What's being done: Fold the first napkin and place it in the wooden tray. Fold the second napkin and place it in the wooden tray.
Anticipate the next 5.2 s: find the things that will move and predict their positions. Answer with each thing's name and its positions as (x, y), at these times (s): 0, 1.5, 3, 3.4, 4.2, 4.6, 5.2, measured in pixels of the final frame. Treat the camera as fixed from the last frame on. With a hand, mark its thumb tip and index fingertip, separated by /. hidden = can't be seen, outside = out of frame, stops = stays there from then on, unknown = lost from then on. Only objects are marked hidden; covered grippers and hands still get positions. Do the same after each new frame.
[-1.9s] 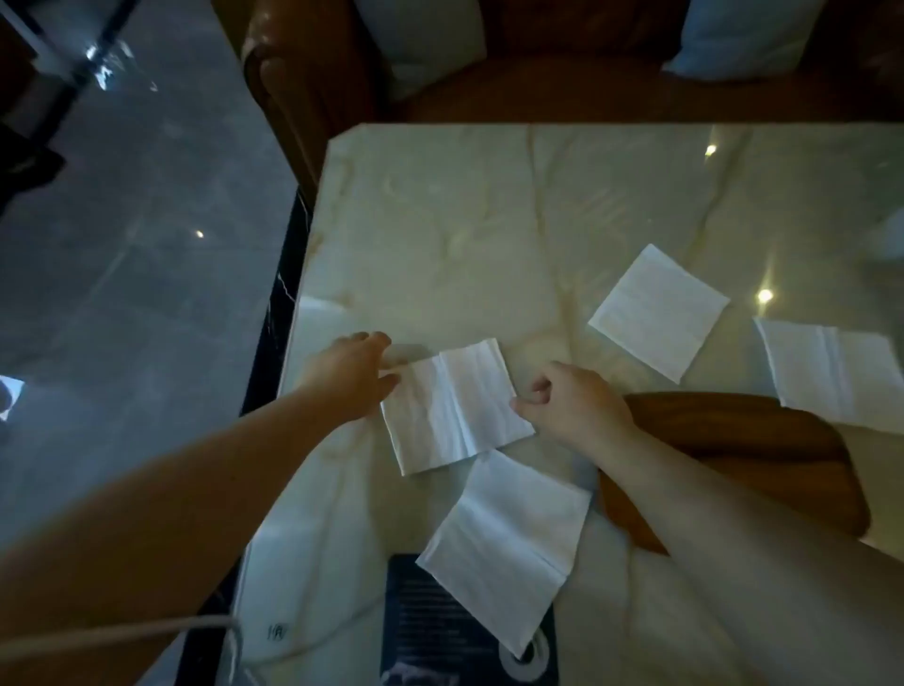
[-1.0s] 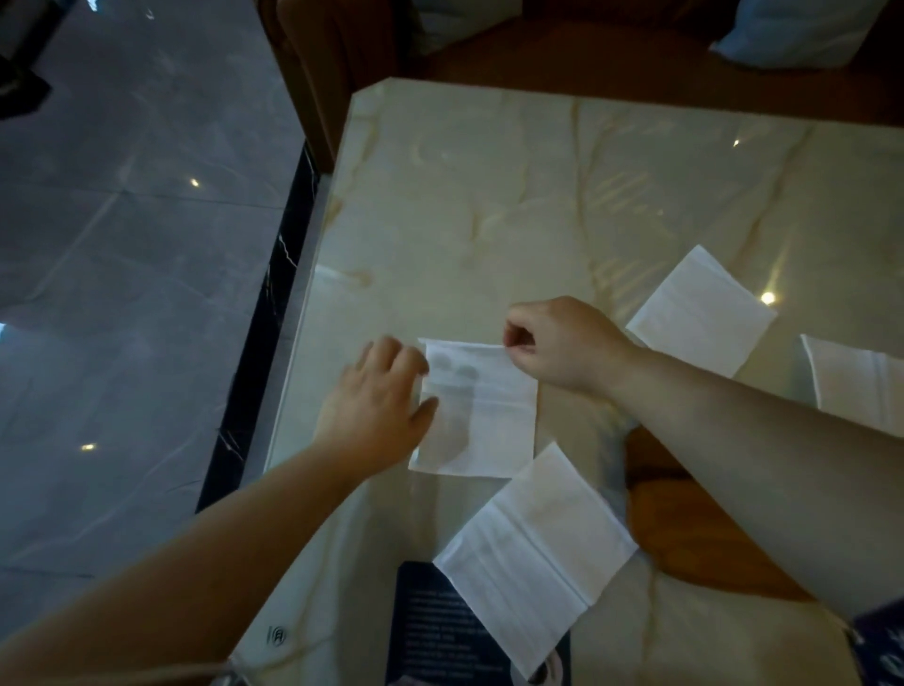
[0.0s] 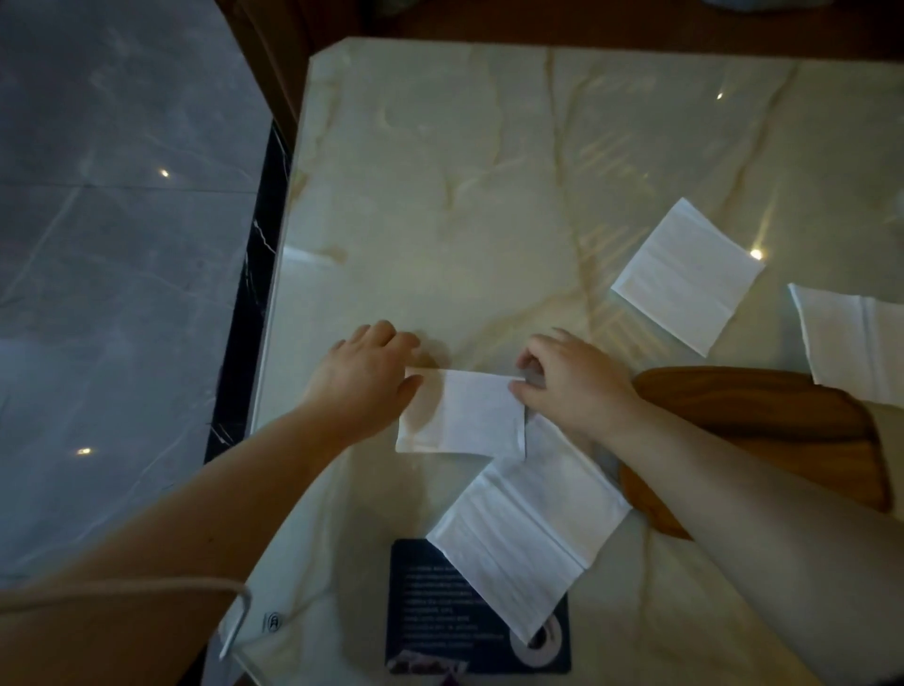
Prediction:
white paper napkin: (462, 413) (827, 469) (777, 451) stops
white paper napkin: (530, 526) (530, 526) (534, 526) (527, 465) (517, 439) stops
left hand: (421, 374)/(416, 341) (716, 418)/(728, 410) (466, 514)/(434, 512) (463, 485)/(444, 501) (473, 398)/(476, 395) (491, 455)/(470, 442) (473, 403)/(464, 399)
right hand: (511, 381)/(521, 366) (838, 428)/(848, 426) (577, 468)/(596, 458) (564, 400)/(572, 406) (523, 398)/(528, 393) (536, 451)/(542, 433) (554, 399)/(560, 398)

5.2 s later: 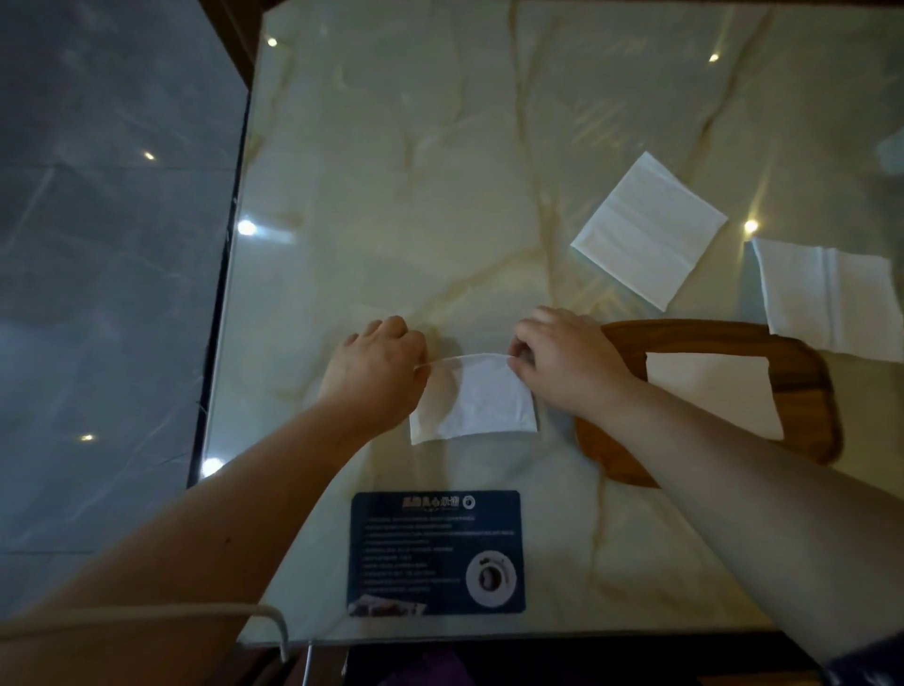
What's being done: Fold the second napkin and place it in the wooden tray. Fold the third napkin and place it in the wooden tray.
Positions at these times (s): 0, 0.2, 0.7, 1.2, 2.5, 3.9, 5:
white paper napkin: (475, 399) (471, 377) (634, 402) (721, 394) (705, 404) (705, 404) hidden
white paper napkin: (650, 231) (650, 231) (650, 231) (650, 231) (651, 236) (646, 272) (719, 392)
left hand: (429, 360)/(422, 357) (430, 352)/(431, 353) (579, 365)/(581, 355) (681, 349)/(677, 354) (592, 232)/(574, 241) (616, 240)/(605, 222) (666, 347)/(681, 345)
right hand: (509, 354)/(517, 354) (520, 347)/(527, 348) (696, 364)/(703, 345) (782, 359)/(787, 347) (708, 212)/(713, 210) (685, 240)/(687, 229) (764, 364)/(779, 359)

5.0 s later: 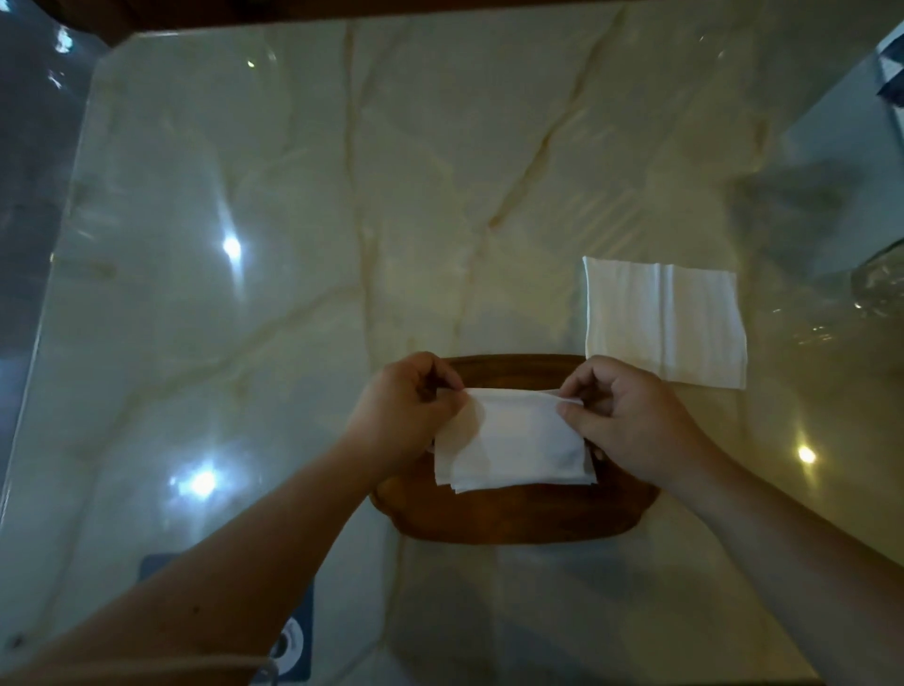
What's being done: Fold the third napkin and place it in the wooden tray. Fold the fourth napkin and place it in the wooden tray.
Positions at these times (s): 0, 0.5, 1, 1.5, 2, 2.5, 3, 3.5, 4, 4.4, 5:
white paper napkin: (665, 321) (665, 321) (663, 321) (661, 318) (603, 266) (551, 273) (573, 298) (572, 301) (567, 304) (554, 273) (532, 430)
left hand: (456, 389)/(459, 389) (470, 387)/(461, 385) (556, 283)/(545, 277) (609, 263)/(592, 242) (537, 272)/(516, 279) (507, 303)/(488, 309) (503, 292)/(507, 285) (544, 304)/(536, 283) (519, 277)/(513, 266) (511, 243)/(517, 249) (474, 375)/(476, 389)
right hand: (557, 404)/(563, 400) (580, 387)/(591, 371) (724, 350)/(748, 350) (723, 353)/(739, 362) (654, 211)/(659, 210) (571, 217)/(573, 214) (603, 278)/(596, 264) (594, 293)/(607, 283) (589, 261)/(590, 254) (600, 259)/(612, 254) (580, 391)/(587, 382)

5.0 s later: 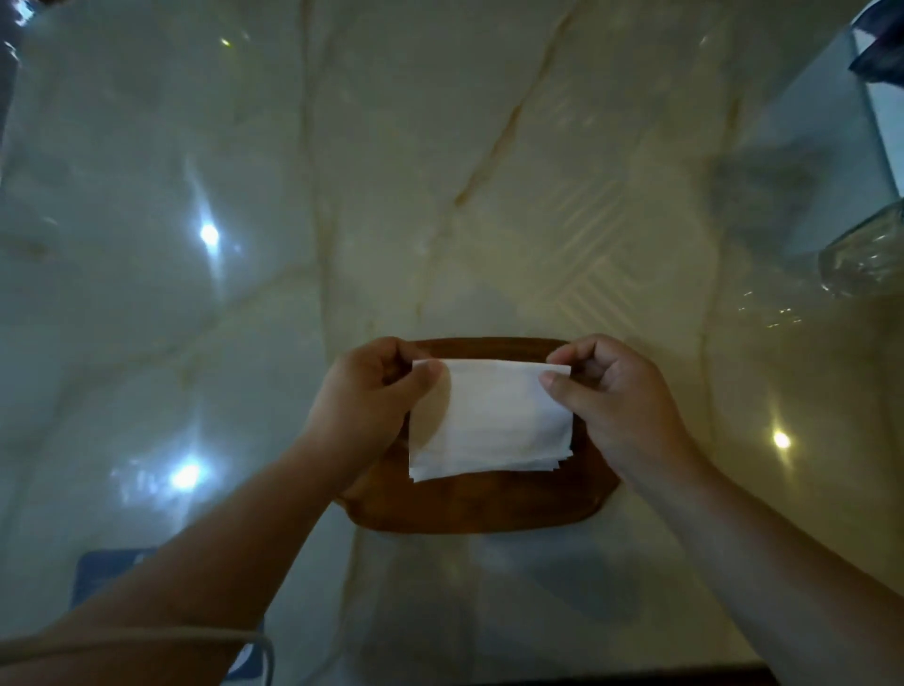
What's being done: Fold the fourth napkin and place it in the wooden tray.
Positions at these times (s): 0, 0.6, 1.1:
left hand: (431, 359)/(433, 373) (423, 380)/(423, 385) (429, 374)/(416, 355)
right hand: (542, 375)/(547, 365) (525, 388)/(525, 380) (521, 393)/(533, 376)

